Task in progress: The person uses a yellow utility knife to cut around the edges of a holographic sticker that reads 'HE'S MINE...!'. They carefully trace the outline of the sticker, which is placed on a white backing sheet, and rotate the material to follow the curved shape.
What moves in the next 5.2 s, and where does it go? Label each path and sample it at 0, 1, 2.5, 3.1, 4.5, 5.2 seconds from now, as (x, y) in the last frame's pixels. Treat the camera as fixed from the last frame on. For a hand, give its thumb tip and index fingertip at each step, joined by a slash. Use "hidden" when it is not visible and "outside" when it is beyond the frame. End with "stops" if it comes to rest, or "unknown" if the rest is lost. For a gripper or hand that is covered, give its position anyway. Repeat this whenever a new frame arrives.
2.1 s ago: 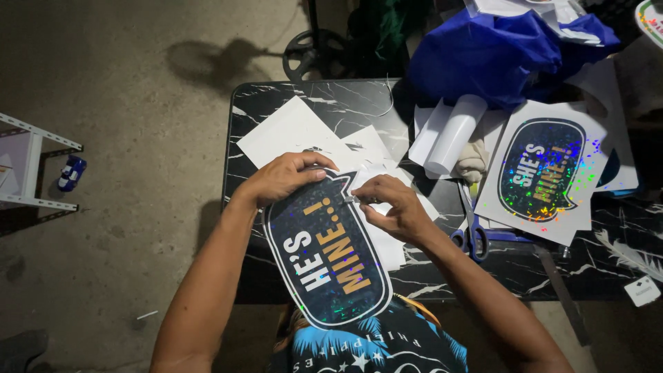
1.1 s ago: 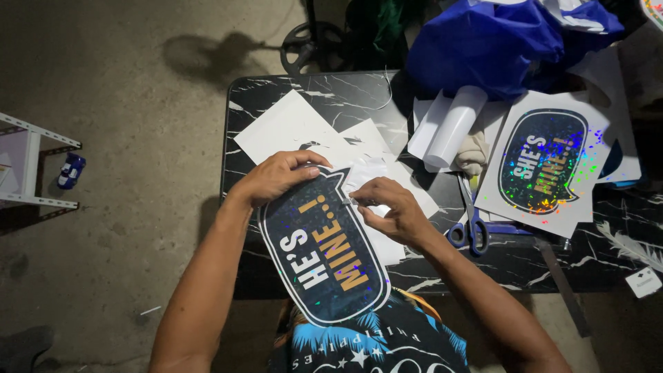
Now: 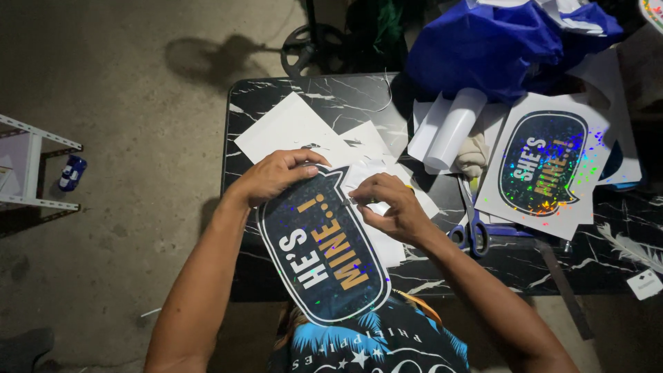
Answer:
'HE'S MINE..!' holographic speech-bubble sticker: (323, 246) (324, 244) (320, 240) (318, 239) (310, 240) (306, 241)
yellow utility knife: (373, 203) (377, 209) (380, 220) (384, 229) (386, 243) (389, 250)
left hand: (316, 172)/(326, 169) (316, 171)/(325, 168) (311, 169)/(320, 168) (304, 169)/(313, 167) (289, 171)/(298, 170) (282, 174)/(291, 169)
right hand: (361, 211)/(352, 197) (364, 217)/(356, 202) (368, 227)/(359, 212) (372, 236)/(363, 221) (375, 249)/(366, 234) (378, 257)/(369, 241)

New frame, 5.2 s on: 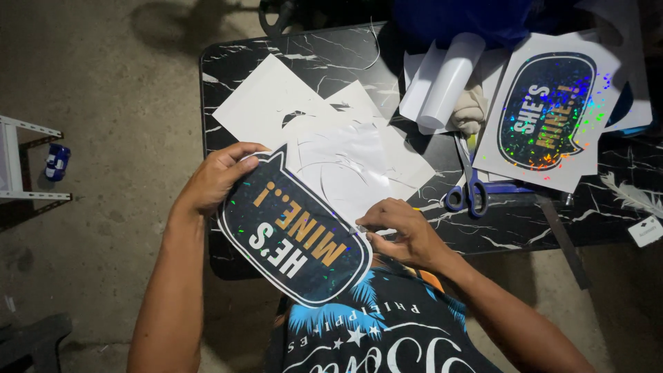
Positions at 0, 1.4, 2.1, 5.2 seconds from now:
'HE'S MINE..!' holographic speech-bubble sticker: (294, 229) (286, 234) (279, 238) (344, 195)
yellow utility knife: (381, 232) (384, 240) (383, 250) (429, 214)
left hand: (258, 160)/(269, 153) (239, 169)/(249, 161) (228, 185)/(237, 177) unknown
right hand: (370, 240)/(360, 224) (372, 248)/(362, 229) (370, 258)/(361, 241) (417, 196)/(414, 194)

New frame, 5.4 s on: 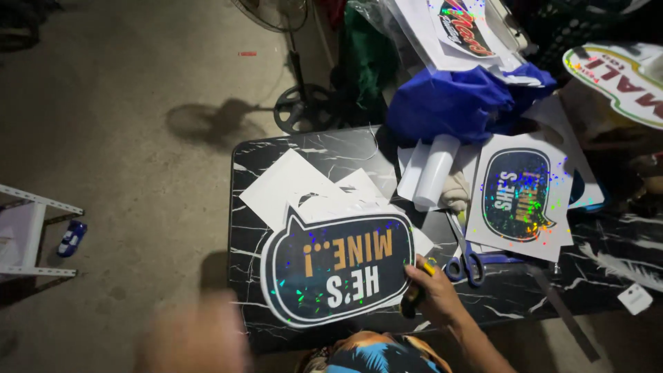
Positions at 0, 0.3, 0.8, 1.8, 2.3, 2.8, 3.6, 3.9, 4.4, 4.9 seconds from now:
'HE'S MINE..!' holographic speech-bubble sticker: (338, 265) (315, 259) (289, 305) (296, 303) (299, 305) stops
yellow utility knife: (418, 284) (409, 299) (394, 263) (374, 253) (375, 260) (377, 254) (379, 259) stops
left hand: (214, 336)/(201, 294) (248, 225)/(249, 202) (297, 219)/(322, 201) (309, 221)/(335, 206) (315, 222)/(339, 208) (318, 223)/(342, 210) stops
right hand: (407, 269)/(408, 269) (401, 288)/(398, 278) (389, 271)/(389, 245) (368, 266)/(353, 238) (372, 271)/(357, 243) (373, 270)/(359, 239) (374, 271)/(362, 242) (373, 271)/(362, 245) (374, 270)/(362, 246) (377, 276)/(366, 252)

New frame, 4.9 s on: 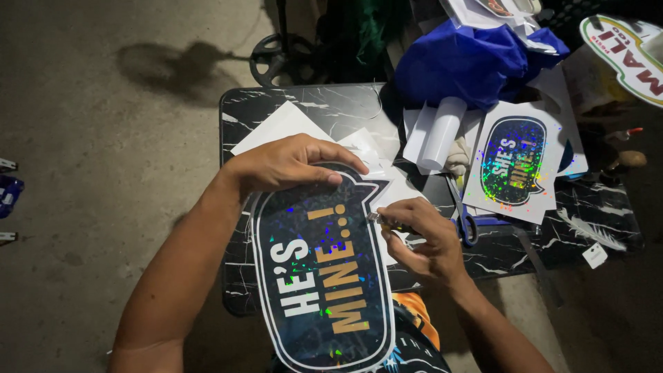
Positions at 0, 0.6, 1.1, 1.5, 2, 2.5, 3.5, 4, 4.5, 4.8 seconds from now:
'HE'S MINE..!' holographic speech-bubble sticker: (322, 267) (322, 268) (319, 266) (310, 263) (306, 213) (321, 247) (318, 259) (329, 257) (334, 255) (333, 252)
yellow utility knife: (397, 225) (399, 220) (395, 231) (412, 245) (402, 237) (429, 254) (388, 221) (363, 202) (362, 196) (362, 195)
left hand: (340, 184)/(362, 172) (338, 182)/(361, 171) (336, 182)/(358, 169) (315, 171)/(334, 158) (267, 187)/(267, 177) (231, 234)/(236, 221) (274, 175)/(286, 171) (297, 169)/(308, 168) (307, 166)/(320, 165) (308, 164)/(321, 164)
right hand: (390, 238)/(383, 214) (388, 229)/(384, 206) (387, 241)/(380, 218) (404, 251)/(400, 234) (388, 228)/(391, 219) (409, 251)/(412, 242) (385, 234)/(378, 209) (356, 212)/(343, 188) (357, 205)/(345, 180) (360, 205)/(344, 180)

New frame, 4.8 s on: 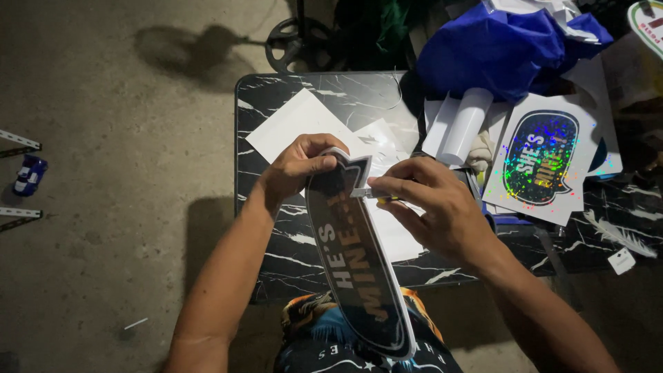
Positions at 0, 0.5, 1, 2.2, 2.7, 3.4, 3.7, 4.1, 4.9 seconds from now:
'HE'S MINE..!' holographic speech-bubble sticker: (355, 254) (353, 253) (353, 252) (347, 250) (344, 252) (330, 248) (328, 249) (325, 248) (321, 248)
yellow utility knife: (390, 198) (389, 205) (391, 214) (388, 230) (389, 242) (388, 254) (389, 256) (389, 259) (392, 264)
left hand: (333, 161)/(346, 161) (331, 162)/(342, 162) (329, 162)/(341, 162) (319, 164)/(329, 165) (315, 168)/(324, 170) (293, 170)/(301, 169) (288, 172)/(294, 171) (283, 173)/(291, 171) (277, 173)/(284, 170)
right hand: (387, 208)/(372, 181) (387, 214)/(370, 190) (387, 224)/(371, 200) (388, 239)/(370, 215) (387, 253)/(369, 228) (388, 266)/(372, 239) (391, 266)/(374, 243) (390, 269)/(373, 245) (390, 272)/(375, 249)

